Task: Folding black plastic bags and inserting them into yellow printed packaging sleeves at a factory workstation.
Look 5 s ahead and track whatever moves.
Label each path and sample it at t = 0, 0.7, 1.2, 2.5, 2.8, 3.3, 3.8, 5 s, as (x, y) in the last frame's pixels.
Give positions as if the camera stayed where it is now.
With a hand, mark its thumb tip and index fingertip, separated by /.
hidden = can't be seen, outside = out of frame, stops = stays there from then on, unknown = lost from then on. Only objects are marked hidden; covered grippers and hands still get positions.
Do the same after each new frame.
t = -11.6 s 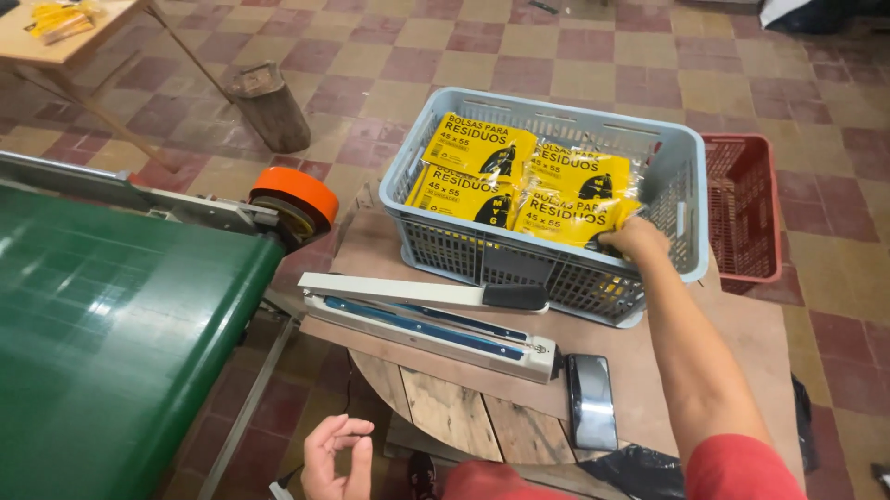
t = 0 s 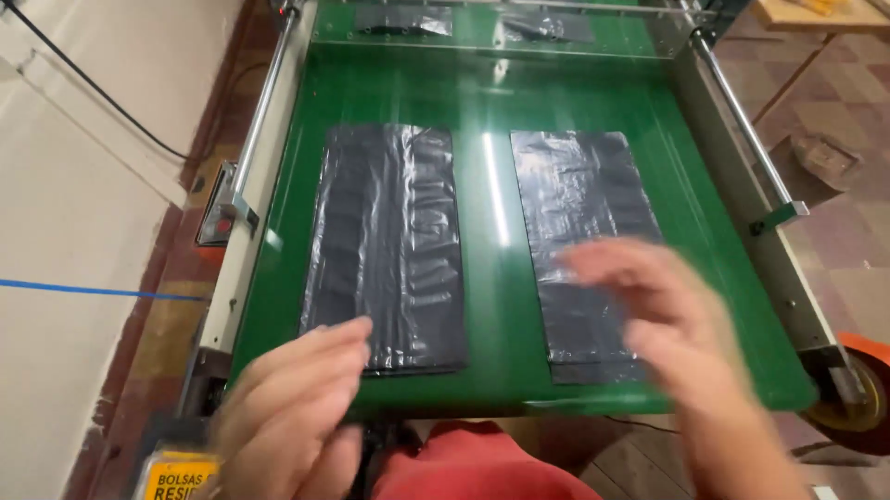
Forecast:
stack of black plastic bags: (387, 250) (379, 250) (379, 249) (413, 267) (411, 272) (410, 301) (412, 301) (403, 350)
left hand: (355, 429)/(350, 393) (393, 387)/(369, 341) (386, 390)/(363, 343) (353, 267)/(354, 272) (344, 276)/(346, 282) (345, 286)/(341, 296) (377, 277)/(378, 262) (399, 350)/(389, 348)
right hand: (614, 328)/(580, 269) (439, 313)/(446, 328) (435, 317)/(445, 319) (477, 224)/(487, 215) (453, 204)/(465, 179) (468, 256)/(464, 246) (421, 325)/(425, 279) (409, 400)/(402, 385)

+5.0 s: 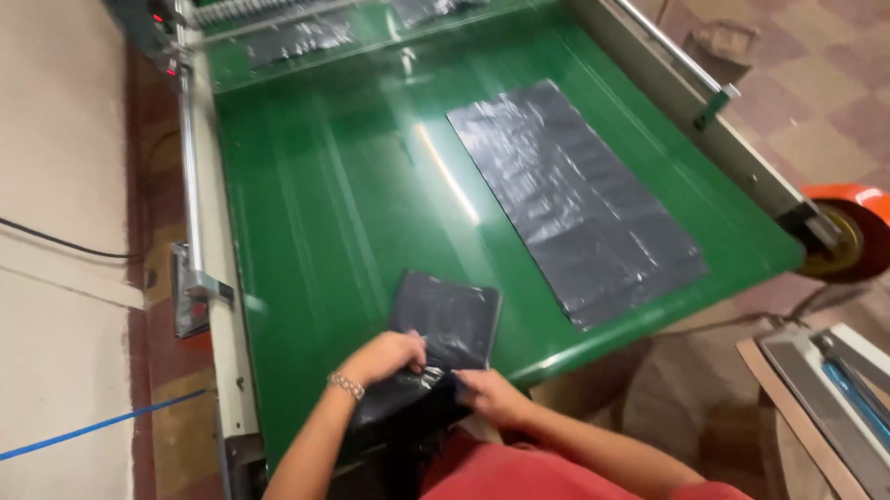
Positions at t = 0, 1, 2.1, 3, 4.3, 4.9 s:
stack of black plastic bags: (431, 354) (426, 334) stops
stack of black plastic bags: (573, 199) (550, 199) (535, 210) (539, 217) (559, 236) (590, 264)
left hand: (427, 356)/(417, 357) (611, 321)/(589, 273) (496, 210)/(487, 214) (491, 225)/(483, 227) (563, 248)/(533, 218) (599, 269)/(591, 279)
right hand: (454, 399)/(443, 387) (642, 247)/(670, 245) (616, 171)/(612, 183) (568, 130)/(565, 123) (599, 200)/(606, 170) (616, 304)/(599, 295)

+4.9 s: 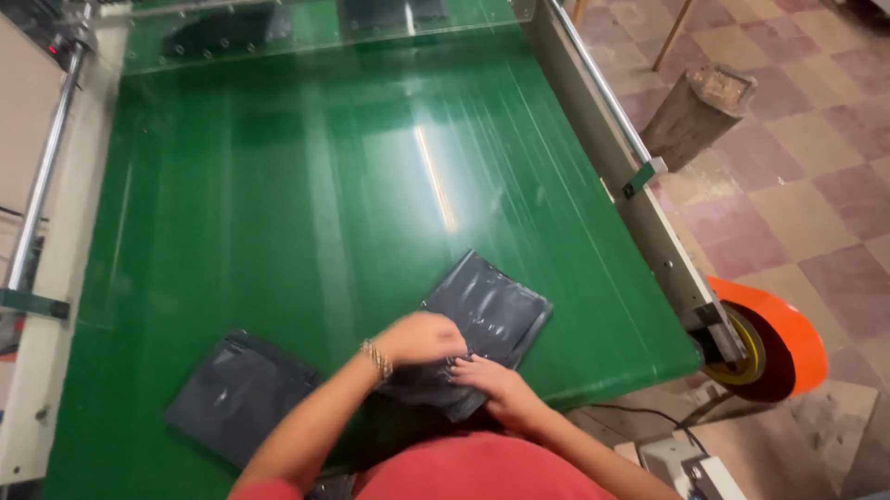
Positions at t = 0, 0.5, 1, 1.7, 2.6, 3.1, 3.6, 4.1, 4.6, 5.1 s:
stack of black plastic bags: (473, 331) (491, 315) (501, 321) (431, 333) (432, 311) (434, 317) (427, 320) (412, 325) outside outside
left hand: (460, 348)/(454, 355) (453, 292)/(436, 295) (473, 281)/(463, 273) outside outside outside outside outside outside outside
right hand: (473, 390)/(454, 377) (524, 347)/(517, 336) (532, 325)/(557, 286) (438, 315)/(451, 319) (436, 305)/(454, 308) (442, 311)/(458, 314) (436, 313)/(453, 316) (423, 309)/(443, 315) outside outside

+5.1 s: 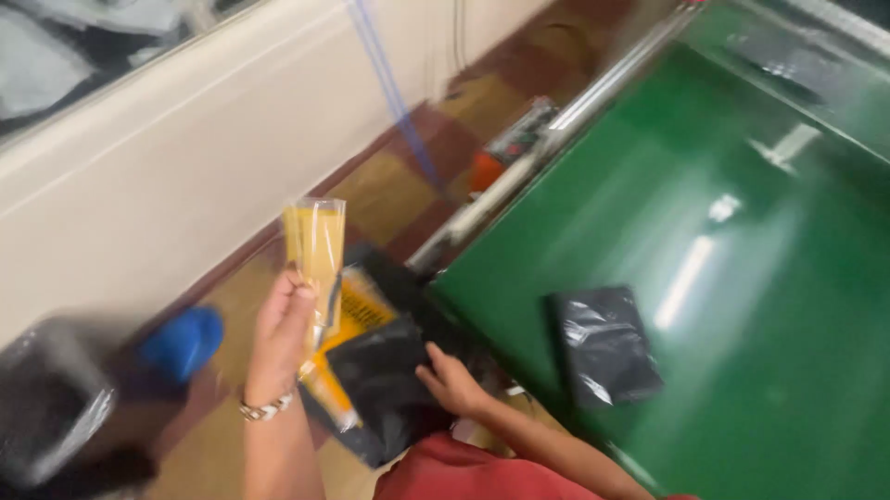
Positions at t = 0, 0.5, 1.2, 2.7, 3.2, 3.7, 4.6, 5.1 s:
stack of black plastic bags: (382, 372) outside outside (676, 439) (671, 460) outside hidden hidden
yellow printed packaging sleeve: (316, 264) (748, 331) (755, 385) (716, 360) (708, 386) (736, 462) (730, 427) (714, 441)
left hand: (309, 291)/(313, 298) (736, 386)/(730, 379) (748, 441)/(739, 432) (639, 372)/(640, 369) (642, 407)/(643, 412) (648, 449)/(644, 437) (697, 461)/(694, 457) (615, 358)/(616, 355)
right hand: (415, 371)/(424, 345) outside outside (745, 425)/(737, 429) (726, 452)/(732, 469) outside outside/(771, 489) outside

